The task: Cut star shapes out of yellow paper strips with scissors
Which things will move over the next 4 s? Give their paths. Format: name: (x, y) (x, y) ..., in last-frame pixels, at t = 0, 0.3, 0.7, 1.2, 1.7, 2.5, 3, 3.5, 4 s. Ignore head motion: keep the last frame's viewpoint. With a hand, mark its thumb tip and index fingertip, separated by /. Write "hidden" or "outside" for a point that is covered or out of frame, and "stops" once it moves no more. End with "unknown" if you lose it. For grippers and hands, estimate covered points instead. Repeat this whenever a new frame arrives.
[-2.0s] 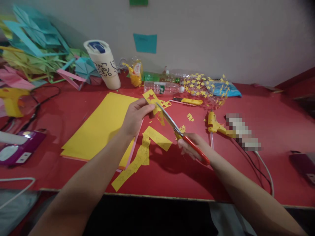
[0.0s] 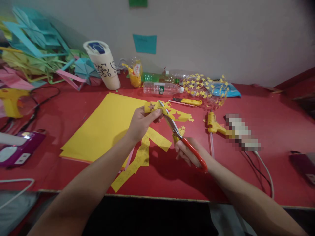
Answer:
yellow paper strip with star cutouts: (166, 112) (164, 111) (157, 106) stops
left hand: (162, 110)/(161, 116) (158, 109)/(158, 114) (153, 104)/(151, 108) (157, 105)/(157, 108) (154, 105)/(154, 110) (154, 106)/(155, 111) (154, 106)/(154, 111) (153, 105)/(154, 111) (154, 107)/(155, 114)
right hand: (173, 139)/(179, 152) (174, 140)/(181, 150) (170, 143)/(182, 150) (170, 141)/(181, 148) (170, 143)/(180, 150) stops

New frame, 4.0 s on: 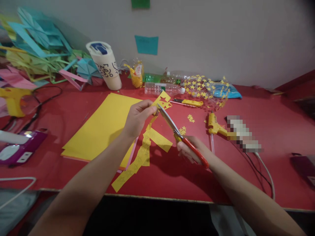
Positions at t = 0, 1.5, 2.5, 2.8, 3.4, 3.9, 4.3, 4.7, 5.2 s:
left hand: (155, 108)/(156, 115) (161, 110)/(160, 119) (160, 110)/(161, 117) (156, 107)/(158, 111) (154, 103)/(153, 108) (155, 105)/(154, 109) stops

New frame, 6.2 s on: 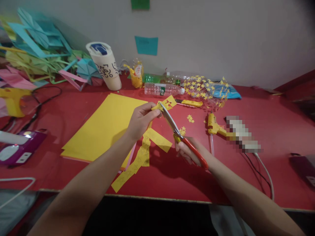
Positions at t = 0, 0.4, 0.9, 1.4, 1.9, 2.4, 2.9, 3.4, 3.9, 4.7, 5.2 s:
yellow paper strip with star cutouts: (160, 106) (160, 107) (160, 107) (159, 105) (160, 103) (155, 100) stops
left hand: (159, 110)/(161, 116) (158, 111)/(159, 116) (157, 111)/(158, 116) (155, 106)/(154, 107) (162, 106)/(164, 114) (155, 105)/(153, 109) stops
right hand: (176, 142)/(180, 150) (171, 143)/(182, 150) (172, 144)/(182, 151) (172, 141)/(185, 149) (171, 140)/(184, 147) (170, 144)/(181, 150) stops

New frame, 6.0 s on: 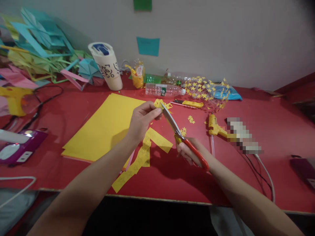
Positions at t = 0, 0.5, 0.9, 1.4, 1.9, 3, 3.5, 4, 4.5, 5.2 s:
left hand: (161, 110)/(158, 113) (161, 111)/(159, 116) (162, 110)/(159, 116) (160, 111)/(157, 114) (159, 108)/(158, 111) (155, 109)/(156, 113) (156, 110)/(154, 113) (154, 111)/(152, 114) (155, 111)/(152, 114) (157, 110)/(155, 114)

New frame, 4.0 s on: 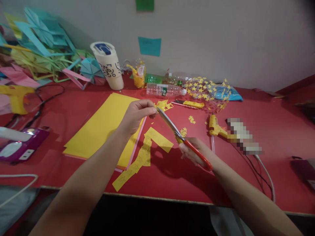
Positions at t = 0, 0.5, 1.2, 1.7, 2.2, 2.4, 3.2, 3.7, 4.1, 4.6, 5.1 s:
red-handled scissors: (182, 138) (182, 138) (182, 138) (182, 138) (182, 138) (182, 138) (185, 135) (193, 125) (197, 124) (200, 121) (202, 121)
yellow paper strip with star cutouts: (161, 105) (161, 106) (162, 104) (163, 105) (163, 105) (164, 108) (163, 111) (159, 116) (157, 106) (161, 109) (162, 111)
left hand: (156, 111)/(154, 113) (156, 111)/(154, 113) (158, 110)/(156, 113) (161, 111)/(158, 115) (161, 110)/(158, 115) (161, 110)/(158, 115) (160, 109)/(159, 114) (159, 114)/(158, 118) (158, 112)/(156, 115) (159, 115)/(157, 118) (178, 131)/(173, 132)
right hand: (172, 146)/(185, 151) (172, 146)/(185, 151) (174, 145)/(183, 151) (176, 143)/(182, 152) (174, 144)/(183, 152) (172, 146)/(182, 152) (174, 140)/(185, 150) (183, 128)/(189, 140) (188, 123)/(191, 136) (191, 121)/(194, 134) (192, 119)/(194, 133)

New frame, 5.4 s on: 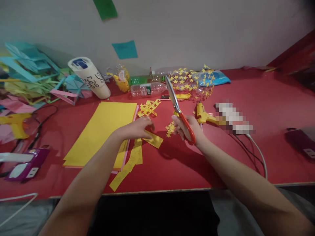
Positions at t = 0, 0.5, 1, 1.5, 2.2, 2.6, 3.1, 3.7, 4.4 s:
red-handled scissors: (179, 113) (174, 120) (178, 117) (171, 124) (165, 131) stops
yellow paper strip with drawn stars: (153, 139) (152, 132) (158, 132) (141, 116) (138, 114) (138, 113) (138, 113) (138, 113) (137, 118)
left hand: (153, 137)/(154, 132) (150, 132)/(151, 130) (163, 131)/(161, 132) (147, 115)/(145, 113) (142, 111)/(142, 112) (142, 111)/(142, 112) (141, 111)/(141, 112) (141, 111)/(142, 112) (137, 109)/(137, 113)
right hand: (167, 115)/(177, 127) (163, 123)/(175, 132) (165, 126)/(174, 130) (161, 130)/(173, 135) (156, 139)/(172, 141) stops

